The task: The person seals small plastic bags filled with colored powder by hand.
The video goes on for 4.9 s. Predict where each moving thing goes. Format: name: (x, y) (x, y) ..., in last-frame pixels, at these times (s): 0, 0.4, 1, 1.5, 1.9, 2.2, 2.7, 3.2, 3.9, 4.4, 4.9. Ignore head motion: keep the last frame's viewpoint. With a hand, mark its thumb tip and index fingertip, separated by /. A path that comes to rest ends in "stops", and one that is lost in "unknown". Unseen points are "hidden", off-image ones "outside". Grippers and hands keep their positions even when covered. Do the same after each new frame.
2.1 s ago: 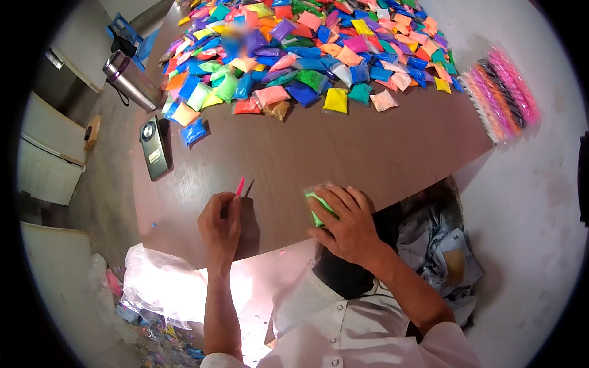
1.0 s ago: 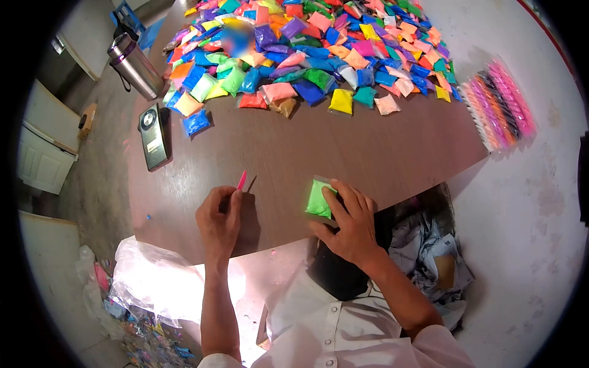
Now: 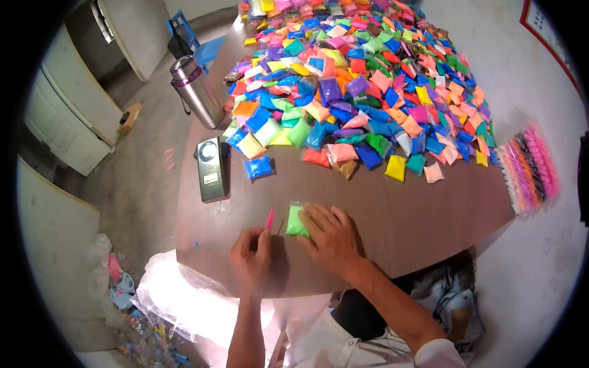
small bag of green powder: (299, 132) (299, 132) (331, 185) (358, 234) (384, 252) (382, 252) (376, 275) (425, 306) (435, 309) (428, 313) (424, 310)
pink plastic knife tool: (268, 226) (267, 227) (267, 227) (266, 226) (265, 226) (262, 227) (265, 243) stops
left hand: (264, 231)/(263, 234) (262, 232)/(262, 234) (263, 232)/(262, 232) (263, 230)/(262, 233) (266, 231)/(263, 233) (265, 232)/(261, 232) (362, 276)/(356, 275) (433, 297)/(426, 295) (437, 311)/(426, 311) (431, 319)/(418, 321) (423, 316)/(414, 320)
right hand: (302, 237)/(304, 215) (309, 177)/(306, 162) (305, 132)/(294, 125) (370, 239)/(364, 234) (389, 268)/(390, 258) (375, 266)/(383, 249) (378, 299)/(386, 289) (433, 298)/(428, 291) (448, 308)/(439, 308) (436, 311)/(427, 311) (429, 312)/(421, 310)

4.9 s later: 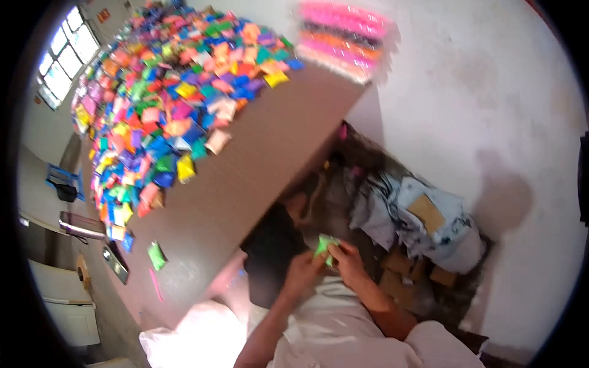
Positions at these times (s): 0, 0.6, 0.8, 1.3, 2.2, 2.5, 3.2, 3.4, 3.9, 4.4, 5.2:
small bag of green powder: (326, 248) (325, 249) (326, 249) (324, 253) (328, 266) (327, 266) (326, 262) (321, 265) (314, 268) (310, 274) (311, 276)
left hand: (324, 256)/(324, 263) (322, 254)/(321, 262) (321, 251)/(322, 254) (319, 252)/(321, 254) (322, 255)/(324, 256) (317, 253)/(320, 257) (312, 252)/(318, 258) (307, 257)/(312, 263) (298, 264)/(302, 269) (298, 267)/(302, 274) (296, 263)/(300, 273)
right hand: (331, 247)/(325, 249) (328, 249)/(324, 246) (329, 248)/(326, 242) (326, 256)/(324, 249) (327, 268)/(330, 262) (327, 267)/(327, 264) (329, 263)/(326, 263) (324, 265)/(320, 263) (306, 278)/(307, 269) (309, 267)/(313, 276) (317, 259)/(318, 271)

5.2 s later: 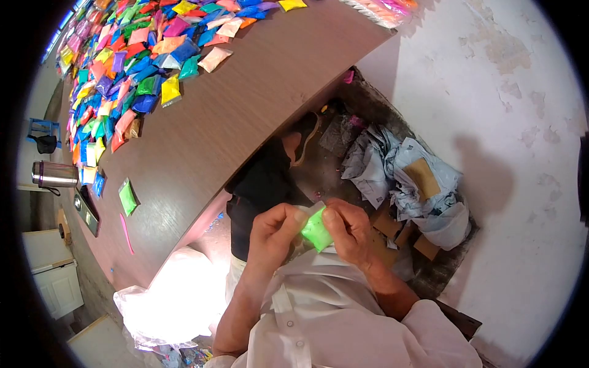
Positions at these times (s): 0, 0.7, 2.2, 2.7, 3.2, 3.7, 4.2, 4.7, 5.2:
small bag of green powder: (317, 229) (317, 218) (303, 226) (243, 226) (174, 175) (190, 127) (191, 116) (190, 120) (188, 116)
left hand: (299, 211)/(302, 225) (305, 214)/(312, 229) (295, 220)/(296, 217) (241, 222)/(244, 219) (167, 177)/(180, 174) (176, 142)/(185, 140) (185, 139)/(176, 123) (173, 128)/(181, 123) (175, 127)/(183, 125)
right hand: (329, 209)/(325, 223) (326, 198)/(322, 214) (310, 218)/(306, 211) (248, 211)/(247, 210) (171, 162)/(177, 161) (201, 116)/(204, 120) (195, 118)/(199, 114) (201, 114)/(196, 115) (183, 130)/(188, 123)

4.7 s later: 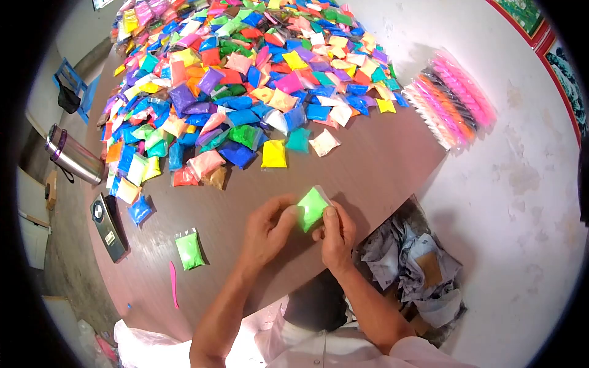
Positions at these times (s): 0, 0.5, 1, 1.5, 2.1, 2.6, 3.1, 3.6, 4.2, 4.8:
small bag of green powder: (312, 208) (314, 204) (306, 211) (304, 219) (304, 222) (301, 226) (296, 222) (298, 223) (288, 226) (286, 232)
left hand: (291, 209)/(295, 204) (298, 210)/(300, 208) (295, 215)/(297, 211) (298, 217)/(299, 215) (297, 213)/(294, 217) (294, 210)/(293, 213) (352, 298)/(369, 287) outside (281, 240)/(275, 235) (282, 243)/(275, 235)
right hand: (330, 209)/(318, 204) (309, 218)/(310, 209) (310, 217)/(306, 210) (308, 216)/(306, 210) (307, 216)/(304, 209) (305, 216)/(303, 208) (302, 216)/(302, 208) (305, 216)/(304, 209) (303, 224)/(299, 213) (298, 239)/(292, 223)

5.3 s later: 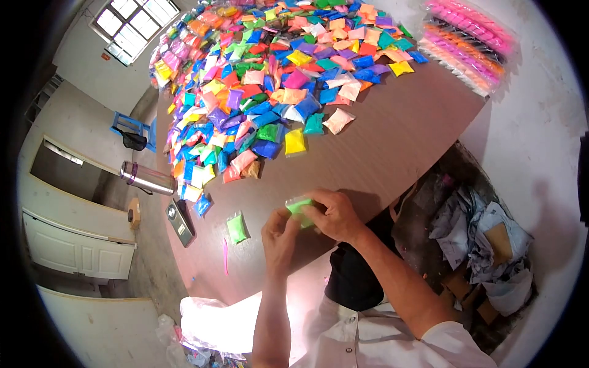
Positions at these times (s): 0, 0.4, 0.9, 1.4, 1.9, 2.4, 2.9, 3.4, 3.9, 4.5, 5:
small bag of green powder: (301, 209) (300, 214) (300, 218) (298, 212) (300, 207) (300, 205) (297, 203) (298, 211) (305, 220) (305, 221) (299, 214)

